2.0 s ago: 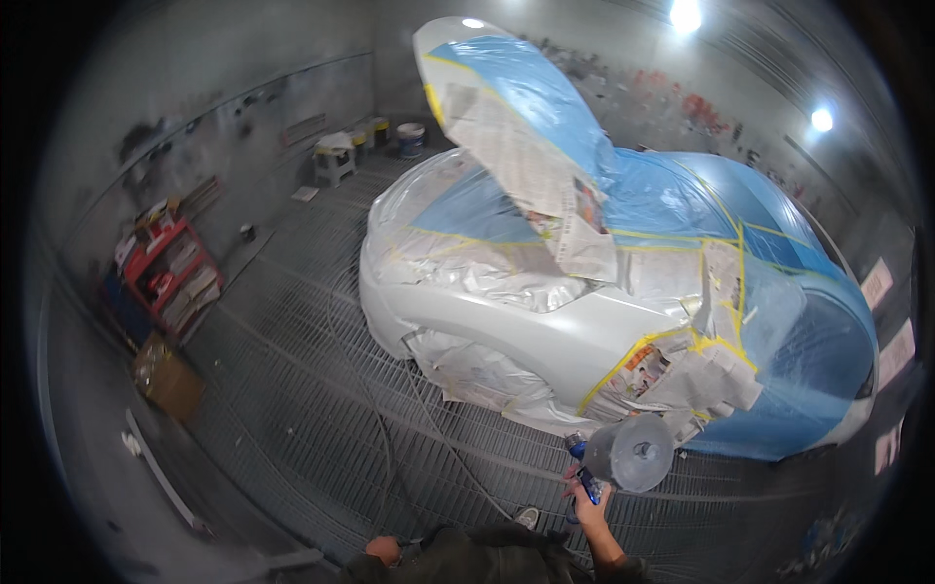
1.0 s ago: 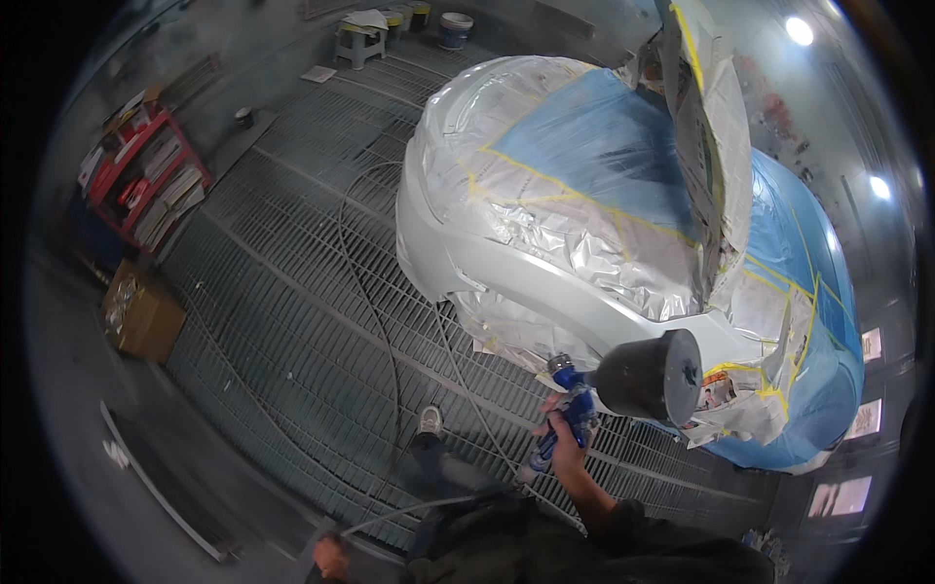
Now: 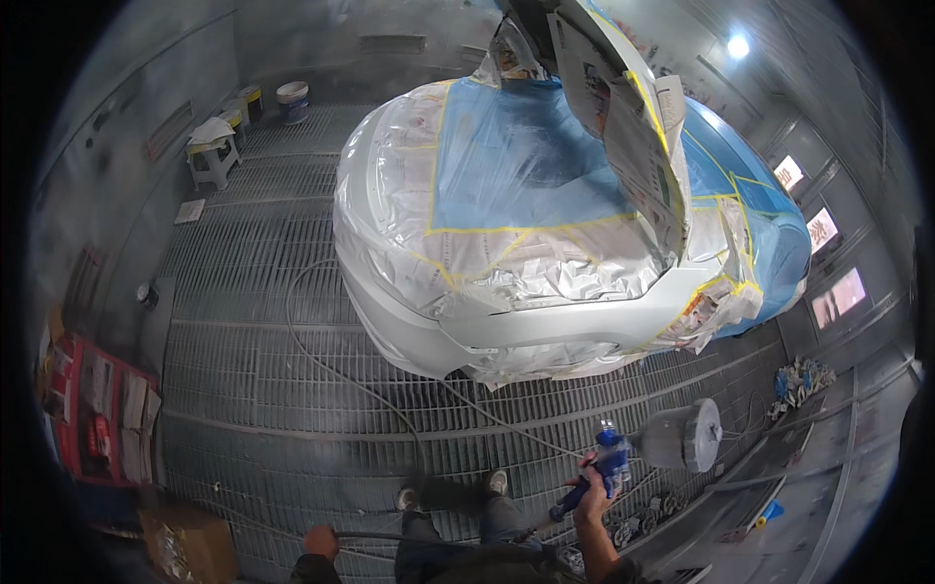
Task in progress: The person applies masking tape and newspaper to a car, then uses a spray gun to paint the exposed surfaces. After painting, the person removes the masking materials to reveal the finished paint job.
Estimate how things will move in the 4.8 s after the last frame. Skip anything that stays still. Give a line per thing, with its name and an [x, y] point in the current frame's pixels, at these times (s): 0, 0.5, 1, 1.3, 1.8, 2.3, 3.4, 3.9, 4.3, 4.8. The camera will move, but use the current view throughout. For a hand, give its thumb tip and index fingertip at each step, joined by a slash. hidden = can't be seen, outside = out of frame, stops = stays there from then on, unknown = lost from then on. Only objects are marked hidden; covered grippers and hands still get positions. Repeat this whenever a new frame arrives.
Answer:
blue spray gun with grey cup: [631, 450] [624, 482] [583, 498] [618, 493] [604, 502] [620, 497] [697, 391] [707, 354] [701, 325] [704, 338]
long grey air hose: [438, 542] [432, 548] [410, 549] [428, 548] [433, 544] [423, 464] [470, 454] [472, 419] [504, 404] [533, 392]
left hand: [335, 539]/[332, 540] [351, 542]/[346, 542] [337, 531]/[332, 531] [353, 536]/[347, 534] [359, 531]/[354, 531] [354, 518]/[352, 515] [451, 513]/[443, 512] [495, 500]/[487, 501] [548, 482]/[540, 485] [597, 471]/[589, 476]
right hand: [589, 466]/[594, 454] [588, 490]/[596, 477] [545, 507]/[552, 494] [578, 504]/[587, 491] [562, 510]/[567, 496] [580, 505]/[588, 493] [679, 399]/[678, 388] [692, 353]/[690, 342] [693, 333]/[689, 320] [699, 342]/[688, 322]

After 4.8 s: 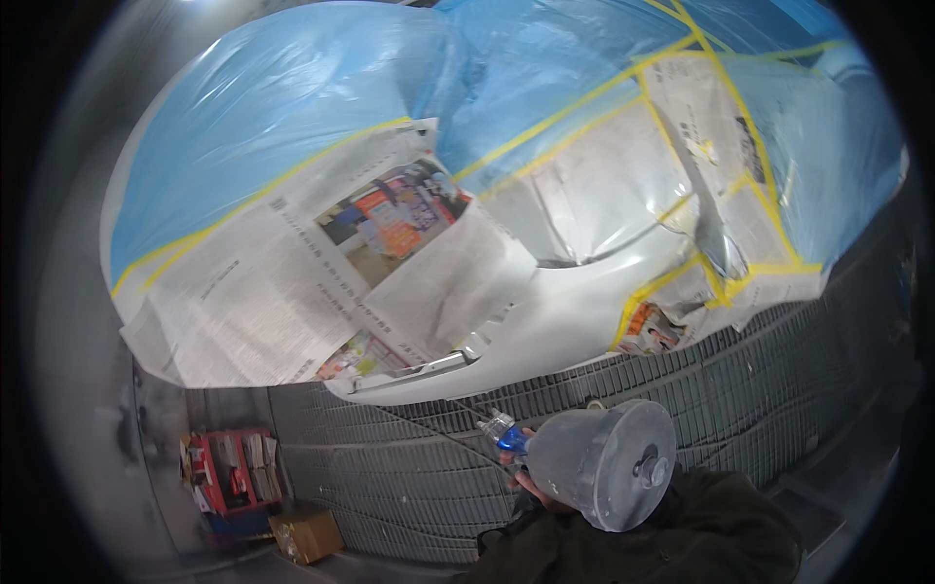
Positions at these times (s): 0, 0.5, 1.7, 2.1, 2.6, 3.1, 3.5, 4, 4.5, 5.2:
blue spray gun with grey cup: [562, 456] [546, 409] [518, 399] [516, 399] [516, 395] [521, 394] [546, 399] [598, 400] [644, 392] [588, 397]
large newspaper sheet with colour photo: [292, 277] [292, 277] [268, 281] [265, 289] [266, 283] [284, 285] [272, 286] [285, 283] [267, 305] [278, 282]
left hand: [488, 529]/[486, 529] [506, 513]/[505, 512] [163, 268]/[163, 276] [175, 288]/[168, 280] [197, 331]/[182, 312] [252, 342]/[215, 326] [261, 323]/[220, 332] [270, 294]/[235, 320] [179, 348]/[162, 354] [178, 308]/[159, 324]
right hand: [527, 473]/[528, 427] [515, 460]/[499, 455] [473, 433]/[469, 433] [470, 443]/[467, 441] [459, 437]/[456, 426] [474, 440]/[467, 419] [512, 445]/[496, 417] [544, 441]/[532, 416] [608, 435]/[600, 405] [557, 445]/[543, 431]

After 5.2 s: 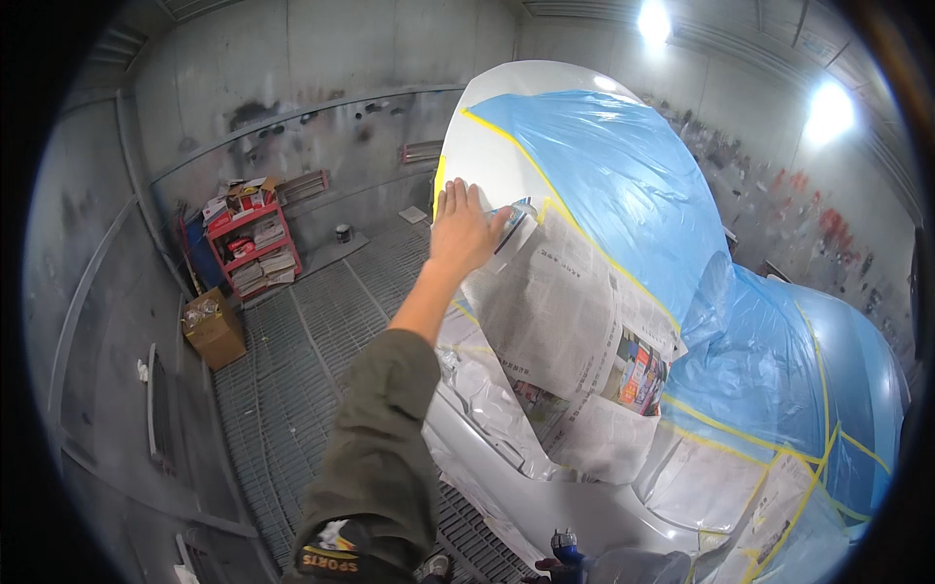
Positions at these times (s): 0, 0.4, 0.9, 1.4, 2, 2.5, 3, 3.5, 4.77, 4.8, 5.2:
blue spray gun with grey cup: [596, 565] [584, 566] [602, 576] [670, 582] outside [584, 576] [560, 579] [534, 562] outside outside outside
left hand: [503, 212]/[469, 187] [518, 221]/[473, 192] [569, 298]/[522, 263] [599, 309]/[546, 289] [542, 532]/[530, 507] [497, 316]/[475, 274] [524, 237]/[488, 196] [533, 159]/[498, 128] outside outside outside
right hand: [544, 570]/[548, 556] [538, 557]/[544, 542] [550, 571]/[560, 553] [621, 580]/[635, 561] outside/[589, 574] [536, 572]/[549, 553] [517, 558]/[534, 542] [505, 549]/[521, 533] outside outside outside

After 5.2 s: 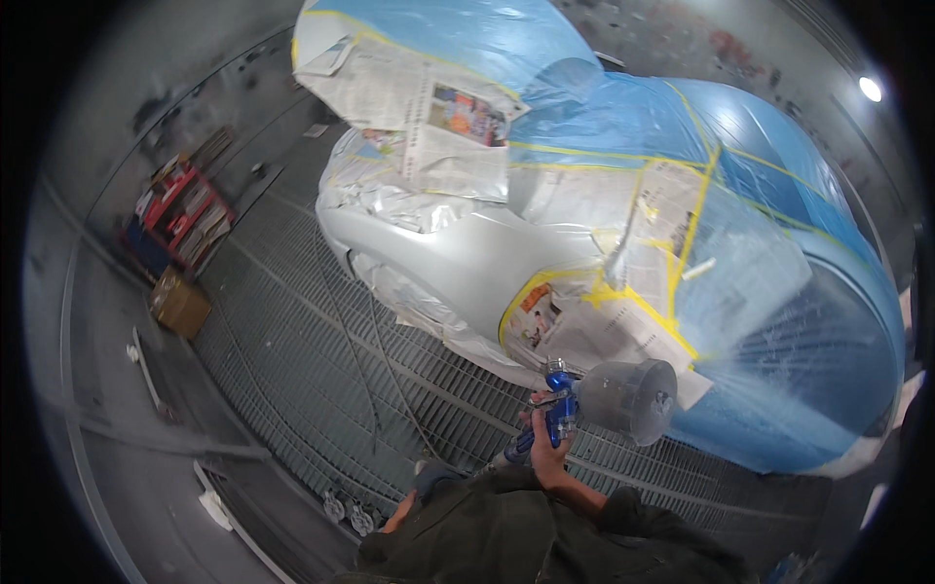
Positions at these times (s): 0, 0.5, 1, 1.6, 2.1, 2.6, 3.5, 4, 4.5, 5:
blue spray gun with grey cup: [579, 403] [584, 435] [567, 475] [552, 481] [556, 469] [566, 449] [549, 449] [538, 455] [517, 462] [498, 425]
long grey air hose: [409, 409] [418, 423] [399, 455] [372, 463] [354, 462] [348, 441] [354, 422] [368, 432] [377, 433] [386, 392]
left hand: [420, 495]/[416, 496] [399, 516]/[391, 515] [387, 521]/[383, 520] [383, 525]/[383, 523] [396, 520]/[394, 521] [411, 511]/[409, 507] [393, 506]/[394, 510] [391, 517]/[388, 520] [375, 522]/[373, 522] [367, 503]/[368, 504]
right hand: [539, 413]/[550, 392] [546, 443]/[555, 431] [525, 476]/[535, 468] [509, 483]/[522, 476] [513, 472]/[524, 465] [522, 462]/[541, 462] [510, 460]/[527, 458] [499, 463]/[500, 464] [481, 470]/[478, 472] [462, 436]/[457, 441]

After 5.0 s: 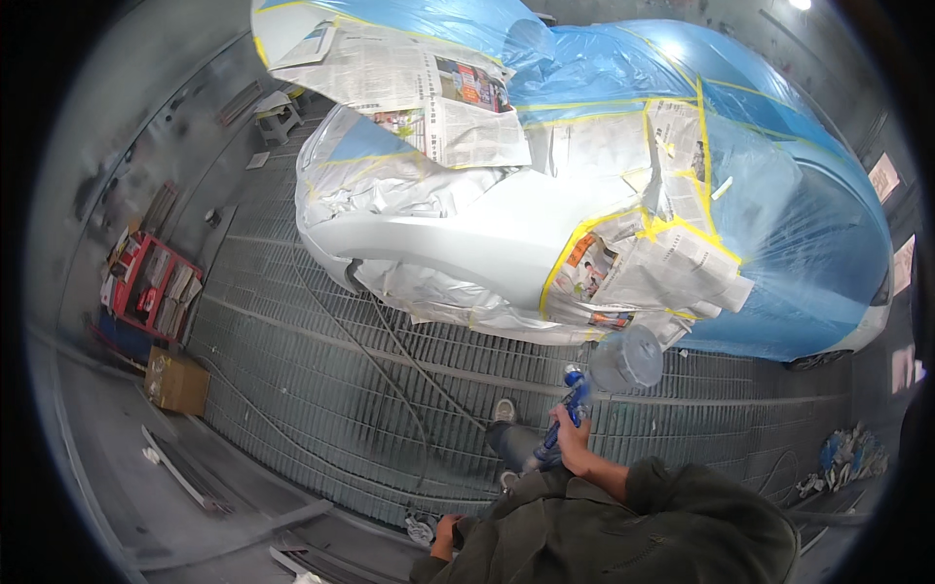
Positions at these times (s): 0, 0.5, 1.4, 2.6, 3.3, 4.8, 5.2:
blue spray gun with grey cup: [589, 383] [548, 337] [589, 458] [553, 498] [527, 522] [538, 495] [538, 497]
long grey air hose: [450, 397] [442, 393] [426, 373] [455, 401] [519, 442] stops
left hand: [467, 515]/[466, 516] [452, 472]/[448, 459] [366, 402]/[368, 398] [330, 422]/[331, 421] [525, 326]/[534, 315] [592, 271]/[589, 260] [587, 283]/[586, 270]
right hand: [559, 407]/[555, 414] [520, 357]/[514, 367] [556, 442]/[545, 449] [511, 486]/[513, 496] [498, 495]/[498, 501] [507, 474]/[506, 480] [506, 475]/[505, 481]

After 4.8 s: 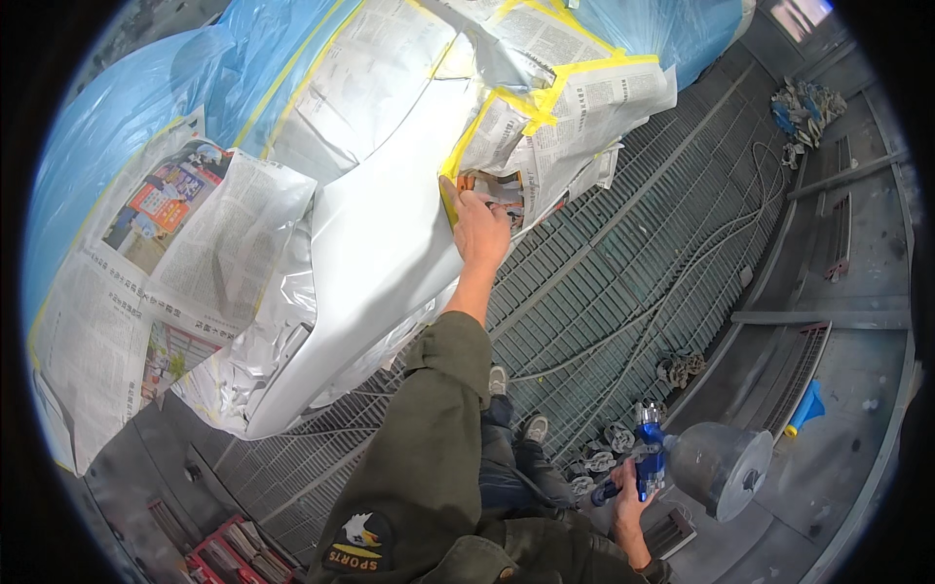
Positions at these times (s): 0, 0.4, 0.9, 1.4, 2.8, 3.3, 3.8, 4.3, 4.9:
blue spray gun with grey cup: [666, 454] [669, 457] [680, 458] [687, 447] [540, 509] [537, 498] [540, 474] [533, 485] [533, 485]
long grey air hose: [570, 361] [570, 361] [570, 361] [503, 441] [394, 485] [428, 460] [404, 442] [442, 456] [442, 456]
left hand: [495, 207]/[481, 198] [501, 221]/[485, 209] [538, 317]/[536, 316] [457, 499]/[458, 502] [339, 544]/[336, 542] [316, 545]/[311, 539] [324, 549]/[319, 541] [354, 561]/[348, 554] [317, 530]/[314, 525]
right hand: [626, 462]/[630, 466] [626, 464]/[631, 469] [639, 464]/[652, 461] [645, 450]/[649, 445] [522, 501]/[522, 501] [529, 489]/[530, 489] [535, 472]/[534, 471] [528, 498]/[524, 494] [483, 520]/[480, 517]

